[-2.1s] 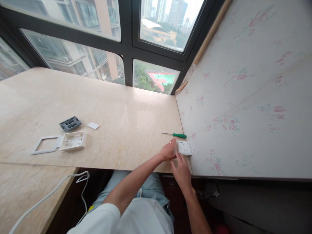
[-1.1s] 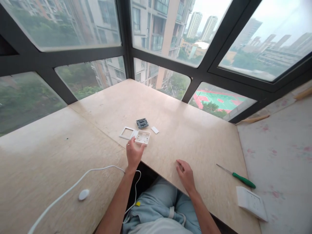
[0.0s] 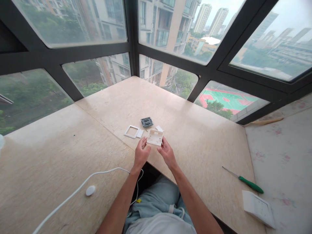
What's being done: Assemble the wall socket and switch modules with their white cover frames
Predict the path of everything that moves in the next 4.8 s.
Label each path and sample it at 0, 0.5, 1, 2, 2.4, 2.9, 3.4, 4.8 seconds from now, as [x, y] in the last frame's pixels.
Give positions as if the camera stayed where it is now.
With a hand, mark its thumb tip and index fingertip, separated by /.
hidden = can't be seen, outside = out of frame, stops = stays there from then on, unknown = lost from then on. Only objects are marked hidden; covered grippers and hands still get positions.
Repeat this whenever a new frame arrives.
white square mounting box: [155, 138] [194, 160] [203, 166] [205, 164] stops
dark grey switch module: [147, 122] [147, 122] [147, 122] [148, 121] [146, 120] [172, 125] [208, 163] [206, 170]
left hand: [150, 146]/[146, 137] [187, 168]/[185, 156] [194, 174]/[192, 162] [149, 126]/[148, 113] [147, 127]/[146, 115] [176, 133]/[170, 117] [215, 172]/[205, 154] [211, 185]/[203, 157]
right hand: [158, 147]/[161, 135] [200, 169]/[202, 159] [208, 178]/[209, 166] [210, 182]/[208, 178] [209, 183]/[207, 178] [209, 182]/[206, 178] [212, 184]/[209, 179] [215, 183]/[215, 172]

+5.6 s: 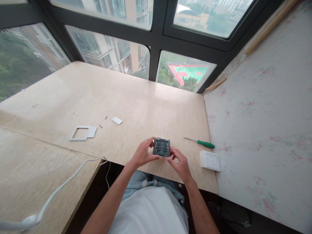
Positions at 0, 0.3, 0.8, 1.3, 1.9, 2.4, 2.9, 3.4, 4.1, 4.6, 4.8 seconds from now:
white square mounting box: [161, 139] [161, 139] [161, 139] [161, 139] [161, 139] [161, 139] [161, 139] [161, 142] [161, 147] [162, 148] [162, 149]
dark grey switch module: [161, 148] [163, 145] [165, 147] [160, 154] [166, 155] [167, 156] [161, 157] [163, 146] [161, 146] [162, 148] [162, 149]
left hand: [161, 158]/[156, 139] [162, 153]/[158, 136] [159, 154]/[166, 134] [152, 153]/[166, 147] [163, 145]/[169, 151] [164, 171]/[164, 149] [159, 169]/[157, 142] [161, 154]/[160, 134] [159, 154]/[159, 134] [159, 156]/[159, 137] [160, 158]/[159, 139]
right hand: [167, 157]/[169, 145] [168, 154]/[170, 141] [169, 158]/[169, 136] [167, 170]/[166, 141] [163, 161]/[172, 142] [165, 162]/[171, 146] [166, 169]/[168, 146] [166, 155]/[169, 136] [164, 156]/[168, 137] [166, 156]/[168, 140] [167, 157]/[168, 142]

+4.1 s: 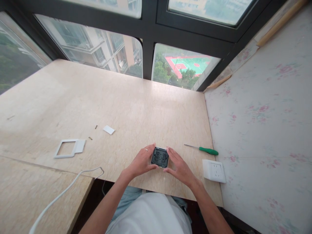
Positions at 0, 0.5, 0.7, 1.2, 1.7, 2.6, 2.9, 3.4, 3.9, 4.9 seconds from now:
left hand: [158, 167]/[157, 145] [158, 170]/[157, 148] [159, 172]/[158, 150] [159, 174]/[157, 151] [160, 175]/[158, 152] [160, 174]/[157, 151] [160, 175]/[155, 151] [160, 176]/[156, 153] stops
right hand: [164, 170]/[167, 148] [166, 171]/[167, 152] [167, 172]/[167, 154] [168, 173]/[168, 157] [169, 173]/[169, 158] [168, 173]/[170, 158] [168, 172]/[170, 156] [167, 171]/[169, 157] [167, 171]/[169, 156] [167, 172]/[171, 155]

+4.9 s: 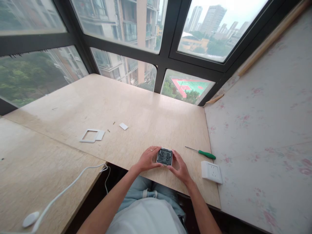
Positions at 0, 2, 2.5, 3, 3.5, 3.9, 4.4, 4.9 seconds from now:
small metal screw: [109, 131] hidden [148, 149] [160, 152] [162, 152] [162, 154] [162, 155] hidden
left hand: [163, 166]/[162, 147] [113, 133]/[113, 132] [147, 147]/[148, 146] [160, 151]/[161, 151] [159, 153]/[162, 153] [160, 156]/[163, 155] [159, 157]/[162, 156] [156, 156]/[157, 150]

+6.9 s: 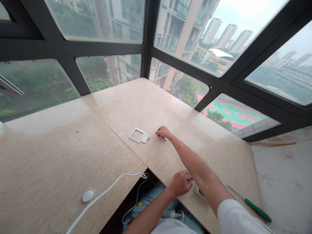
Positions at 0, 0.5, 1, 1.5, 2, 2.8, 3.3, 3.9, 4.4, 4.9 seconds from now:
small metal screw: [149, 139] [158, 144] [170, 150] [186, 158] [236, 194] [229, 193] [223, 192] stops
right hand: [154, 132]/[157, 135] [148, 148]/[149, 146] [157, 154]/[157, 154] [185, 158]/[184, 158] [232, 193]/[228, 189] [224, 193]/[219, 190] [220, 194]/[215, 189] [220, 197]/[215, 191] [220, 194]/[215, 191] [221, 194]/[216, 191]

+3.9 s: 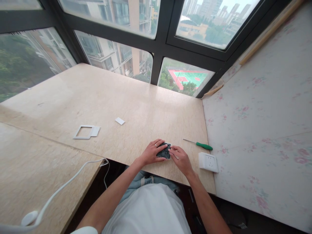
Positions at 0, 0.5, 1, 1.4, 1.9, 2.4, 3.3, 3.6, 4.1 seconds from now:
green-handled screwdriver: [199, 144] [199, 144] [199, 144] [199, 144] [199, 144] [199, 140] [195, 157] [189, 152] [186, 147]
right hand: [171, 153]/[167, 150] [171, 151]/[168, 150] [171, 151]/[169, 150] [182, 150]/[180, 149] [203, 146]/[201, 138] [201, 142]/[208, 133] [203, 159]/[210, 151] [196, 152]/[202, 146] [192, 147]/[198, 141]

